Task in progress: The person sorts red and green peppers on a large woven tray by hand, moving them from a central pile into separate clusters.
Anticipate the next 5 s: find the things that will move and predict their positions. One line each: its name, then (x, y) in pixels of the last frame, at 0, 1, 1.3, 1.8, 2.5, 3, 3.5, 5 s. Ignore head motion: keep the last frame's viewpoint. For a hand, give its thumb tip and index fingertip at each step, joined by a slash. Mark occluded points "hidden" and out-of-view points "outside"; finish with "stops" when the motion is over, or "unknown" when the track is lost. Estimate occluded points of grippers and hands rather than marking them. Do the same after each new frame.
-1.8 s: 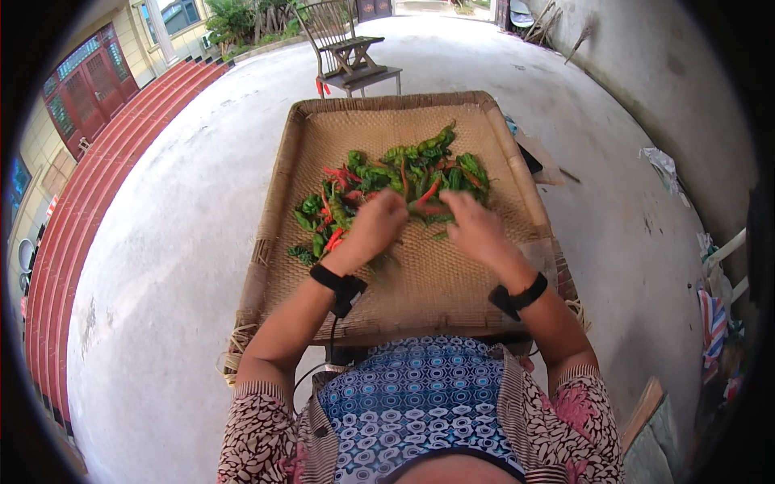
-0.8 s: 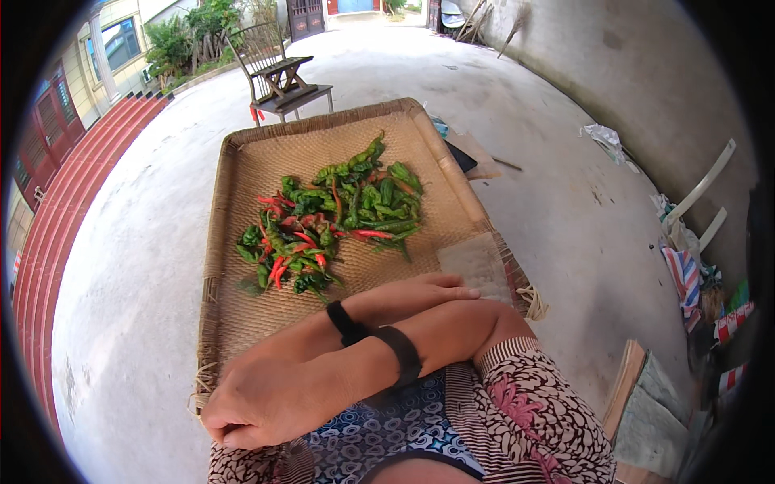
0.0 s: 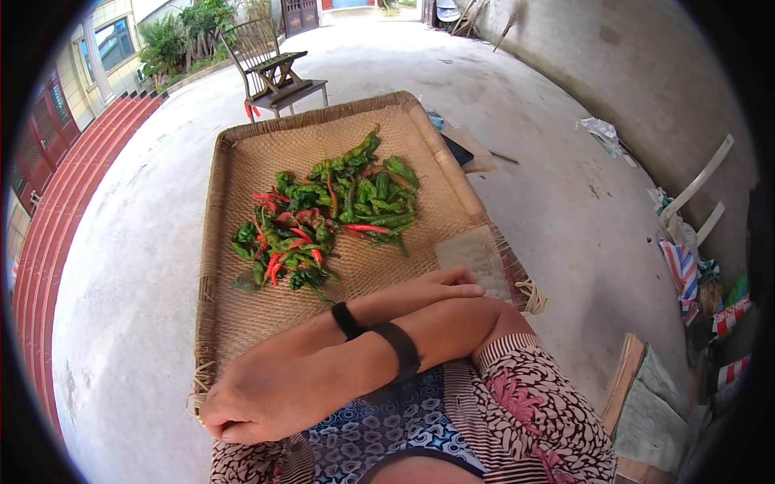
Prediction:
pile of red and green peppers: (325, 215) (325, 215) (325, 215) (325, 215) (327, 225) (334, 259) (338, 272) (324, 268)
curled dark green pepper: hidden hidden hidden hidden hidden hidden (391, 165) (319, 157)
orange-green pepper: (332, 196) (332, 196) (332, 196) (332, 196) (344, 204) (348, 245) stops
long thin green pepper: hidden hidden hidden hidden (354, 205) (362, 242) (367, 253) (367, 253)
right hand: (236, 436)/(236, 433) (234, 441)/(235, 430) (248, 431)/(249, 422) (322, 162)/(322, 157) (324, 173)/(332, 161) (334, 212)/(357, 209) (364, 201)/(372, 196) (355, 191)/(353, 187)

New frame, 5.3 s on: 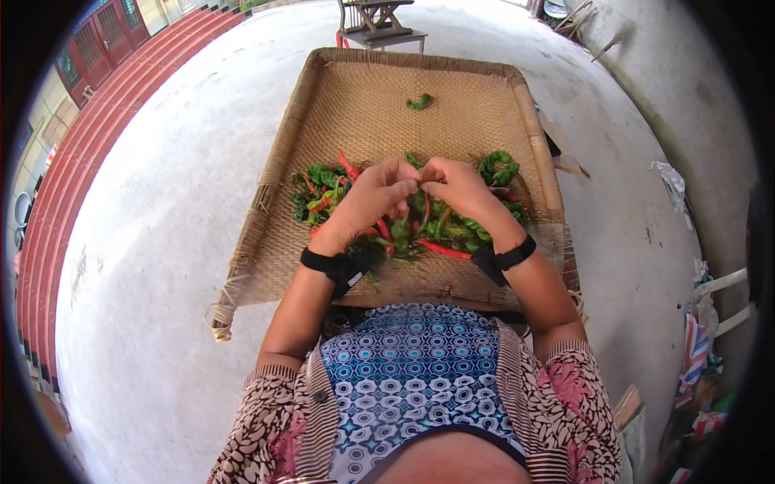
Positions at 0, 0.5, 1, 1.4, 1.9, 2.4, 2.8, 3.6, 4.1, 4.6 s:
orange-green pepper: (426, 208) (447, 184) (424, 133) stops
long thin green pepper: (443, 220) (443, 220) (443, 218) (456, 177) (461, 125) (465, 136) stops
wrinkled dark green pepper: hidden hidden hidden hidden hidden (466, 170) (462, 152) (438, 121) stops
plump bent green pepper: hidden hidden hidden hidden hidden hidden hidden (490, 164) (489, 168) (481, 151)
left hand: (412, 183)/(415, 180) (423, 208)/(423, 227) (419, 189)/(424, 185) (439, 187)/(438, 189) (387, 148)/(402, 143) (380, 159)/(402, 154) (407, 179)/(421, 198) (385, 170)/(415, 180) (390, 174)/(417, 181) (397, 181)/(423, 187)
right hand: (427, 188)/(427, 177) (473, 154)/(468, 156) (452, 209)/(444, 200) (460, 182)/(461, 170) (469, 160)/(467, 159) (464, 174)/(464, 161) (462, 150)/(466, 143) (492, 161)/(499, 152) (487, 173)/(496, 165) (487, 144)/(482, 154)

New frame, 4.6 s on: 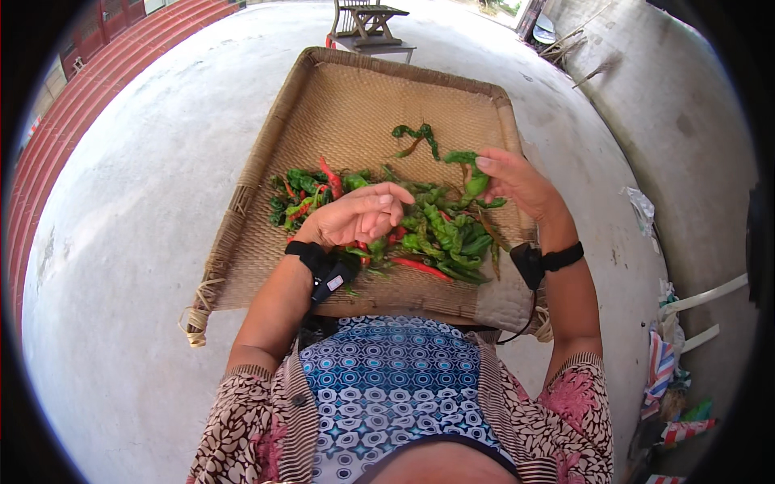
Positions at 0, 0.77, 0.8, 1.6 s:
plump bent green pepper: (472, 172) (451, 148) stops
right hand: (477, 165)/(470, 174) (482, 196)/(477, 182) (482, 202)/(476, 188) (427, 205)/(423, 184)

